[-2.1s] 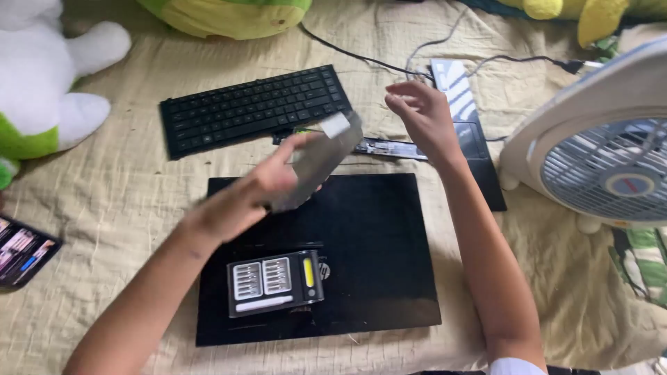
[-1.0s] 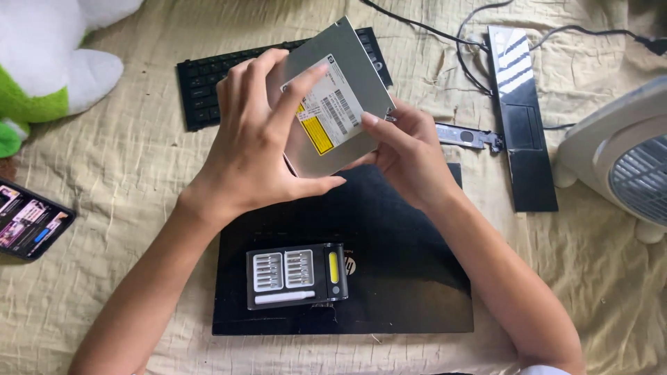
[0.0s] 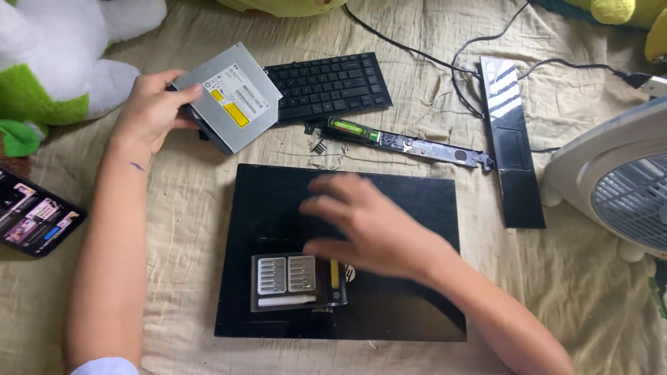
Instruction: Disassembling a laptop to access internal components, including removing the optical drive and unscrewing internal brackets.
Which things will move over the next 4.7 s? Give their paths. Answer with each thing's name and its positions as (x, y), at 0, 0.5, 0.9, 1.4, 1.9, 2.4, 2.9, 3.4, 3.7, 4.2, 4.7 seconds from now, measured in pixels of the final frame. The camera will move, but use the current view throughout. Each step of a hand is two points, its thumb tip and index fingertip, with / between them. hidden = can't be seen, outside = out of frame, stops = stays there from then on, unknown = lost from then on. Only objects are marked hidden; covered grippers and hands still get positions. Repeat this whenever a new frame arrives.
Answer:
screwdriver bit case with clear lid: (297, 281) (297, 281) (297, 281) (297, 281) (297, 281) (311, 280) (264, 172) (159, 156) (152, 156) stops
short black plastic bezel strip: hidden (302, 208) (319, 188) (356, 165) (409, 149) (449, 121) (454, 127) stops
green RAM stick: (353, 129) (353, 129) (353, 129) (353, 129) (353, 129) (353, 129) (370, 128) (422, 104) (468, 107) (461, 110) (461, 110)
left hand: (201, 88)/(205, 77) (249, 140)/(204, 83) (264, 143)/(222, 87) (254, 137)/(246, 94) (272, 149)/(252, 104) (307, 308)/(333, 248) (272, 208)/(258, 145) (188, 149)/(137, 118) (288, 186)/(256, 114) (244, 231)/(222, 241) (313, 308)/(275, 226)
right hand: (308, 251)/(303, 208) (322, 229)/(324, 226) (337, 215)/(340, 209) (376, 175)/(355, 161) (414, 167)/(414, 170) (444, 113)/(451, 88) (371, 155)/(355, 139) (423, 121)/(413, 96) (459, 130)/(468, 98) (453, 266)/(454, 273) (431, 292)/(464, 257)

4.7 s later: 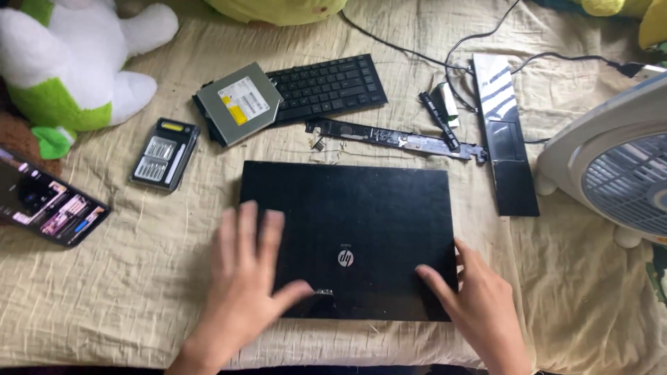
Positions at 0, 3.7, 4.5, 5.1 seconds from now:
silver optical drive: (239, 104) (239, 104) (224, 103) (222, 106)
black HP laptop: (347, 241) (345, 205) (347, 192) (342, 231)
left hand: (312, 287)/(275, 210) (339, 59)/(355, 5) (222, 112)/(205, 68) (220, 102)/(200, 93)
right hand: (423, 272)/(456, 240) (337, 318)/(329, 291) (343, 305)/(328, 293) (363, 242)/(355, 234)

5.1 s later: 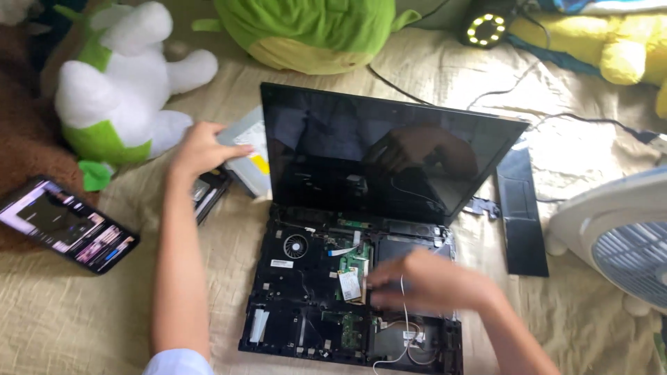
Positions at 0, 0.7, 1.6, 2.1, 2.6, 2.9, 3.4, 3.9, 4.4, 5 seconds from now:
silver optical drive: (250, 153) (221, 114) (365, 237) (366, 229) (355, 215) (353, 219) (358, 251) (369, 277) (374, 252) (363, 246)
left hand: (249, 148)/(231, 136) (190, 113)/(180, 117) (321, 217)/(327, 213) (316, 229)/(316, 223) (268, 201)/(271, 198) (272, 201)/(273, 193) (281, 232)/(265, 247) (275, 246)/(276, 218) (245, 219)/(255, 218) (282, 228)/(290, 204)
right hand: (375, 302)/(368, 290) (406, 202)/(394, 200) (398, 238)/(397, 237) (407, 239)/(405, 239) (423, 232)/(423, 216) (413, 238)/(420, 211) (433, 243)/(437, 247) (474, 267)/(480, 283) (477, 253)/(478, 269) (454, 222)/(447, 208)

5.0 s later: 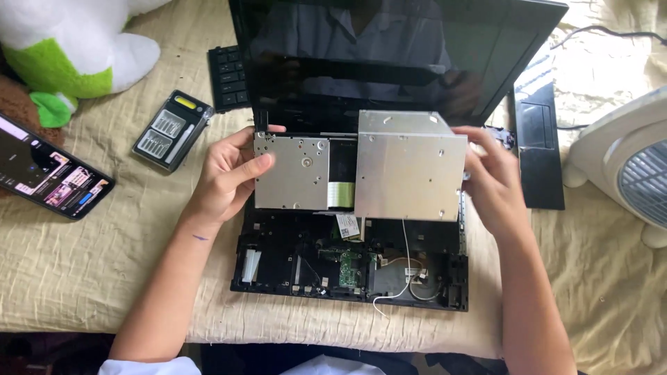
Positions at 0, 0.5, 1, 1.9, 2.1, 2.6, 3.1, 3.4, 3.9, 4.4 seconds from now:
silver optical drive: (360, 169) (355, 188) (344, 187) (381, 207) stops
screwdriver bit case with clear lid: (173, 130) (173, 130) (173, 130) (170, 122) (171, 123) (365, 128) (395, 109) (393, 113) (383, 131) (344, 168)
white screwdriver handle: (179, 144) (179, 144) (179, 144) (176, 135) (201, 140) (342, 169) (400, 127) (404, 126) (402, 143) (384, 169)
left hand: (268, 159)/(276, 133) (287, 157)/(279, 140) (293, 166)/(285, 142) (197, 134)/(156, 102) (193, 130)/(154, 106) (382, 180)/(374, 105) (365, 172)/(379, 136) (384, 179)/(389, 134) (377, 200)/(383, 148) (288, 88)/(297, 35)
right hand: (467, 148)/(458, 133) (435, 170)/(433, 160) (428, 167)/(433, 159) (460, 152)/(459, 143) (437, 150)/(433, 136) (391, 190)/(399, 53) (475, 74)/(400, 33) (455, 107)/(391, 43) (441, 132)/(374, 51) (392, 117)/(311, 116)

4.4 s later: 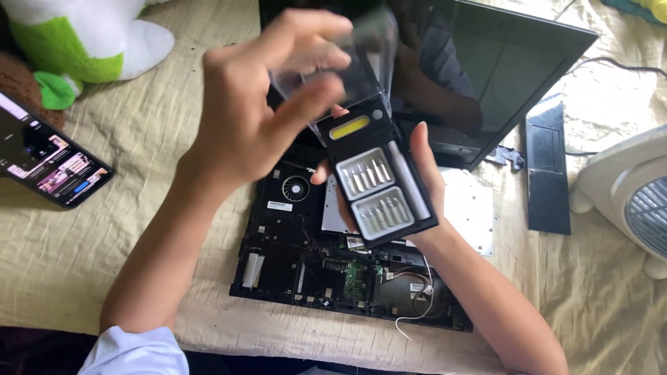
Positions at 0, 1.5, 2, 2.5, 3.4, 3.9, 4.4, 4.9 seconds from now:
screwdriver bit case with clear lid: (375, 175) (378, 154) (373, 153) (366, 152) (360, 154) (376, 171) (369, 175) (371, 180)
white screwdriver handle: (409, 180) (414, 162) (409, 161) (402, 163) (418, 145) (443, 160) (447, 197) (430, 210)
left hand: (338, 85)/(344, 32) (353, 91)/(385, 95) (351, 90)/(381, 92) (349, 90)/(376, 95) (335, 83)/(368, 96) (358, 107)/(387, 113) (361, 115)/(386, 117) (365, 123)/(390, 127)
right hand: (422, 128)/(334, 120) (414, 157)/(405, 128) (415, 159)/(398, 131) (412, 177)/(391, 134) (449, 151)/(435, 143) (418, 161)/(436, 148) (398, 191)/(389, 181) (379, 201)/(374, 181)

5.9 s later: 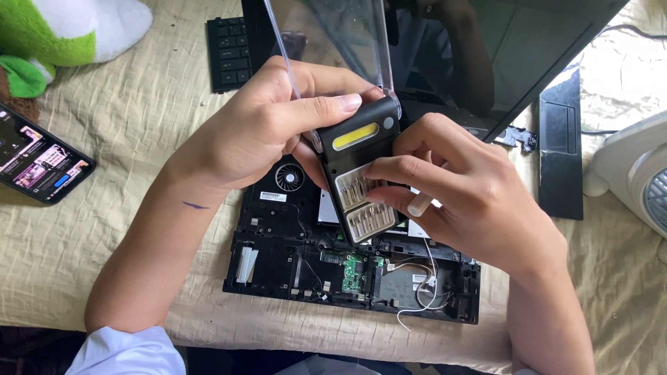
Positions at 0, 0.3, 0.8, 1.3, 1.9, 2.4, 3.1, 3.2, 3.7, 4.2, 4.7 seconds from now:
screwdriver bit case with clear lid: (363, 172) (363, 172) (361, 167) (361, 164) (336, 154) (183, 111) (189, 110) stops
white screwdriver handle: (424, 198) (421, 196) (424, 197) (421, 193) (413, 192) (416, 186) (485, 159) (493, 158) (492, 120) (468, 130) (479, 132)
small metal screwdriver bit: hidden hidden hidden (376, 178) (360, 180) (362, 183) (408, 142) (405, 135) (385, 78) (409, 107) (414, 108)
left hand: (358, 102)/(388, 108) (359, 104)/(388, 106) (354, 102)/(384, 102) (358, 101)/(385, 105) (318, 93)/(346, 86) (142, 53)/(144, 54) (398, 133)/(422, 124) (403, 155)/(432, 130) (387, 82)/(382, 84) (403, 106)/(399, 93) (411, 120)/(403, 37)
right hand: (376, 183)/(367, 172) (371, 192)/(370, 166) (376, 186)/(373, 177) (373, 185)/(371, 168) (373, 183)/(378, 181) (376, 183)/(375, 191) (416, 151)/(439, 148) (426, 150)/(438, 141) (473, 74)/(435, 99) (441, 117)/(442, 117) (443, 111)/(452, 112)

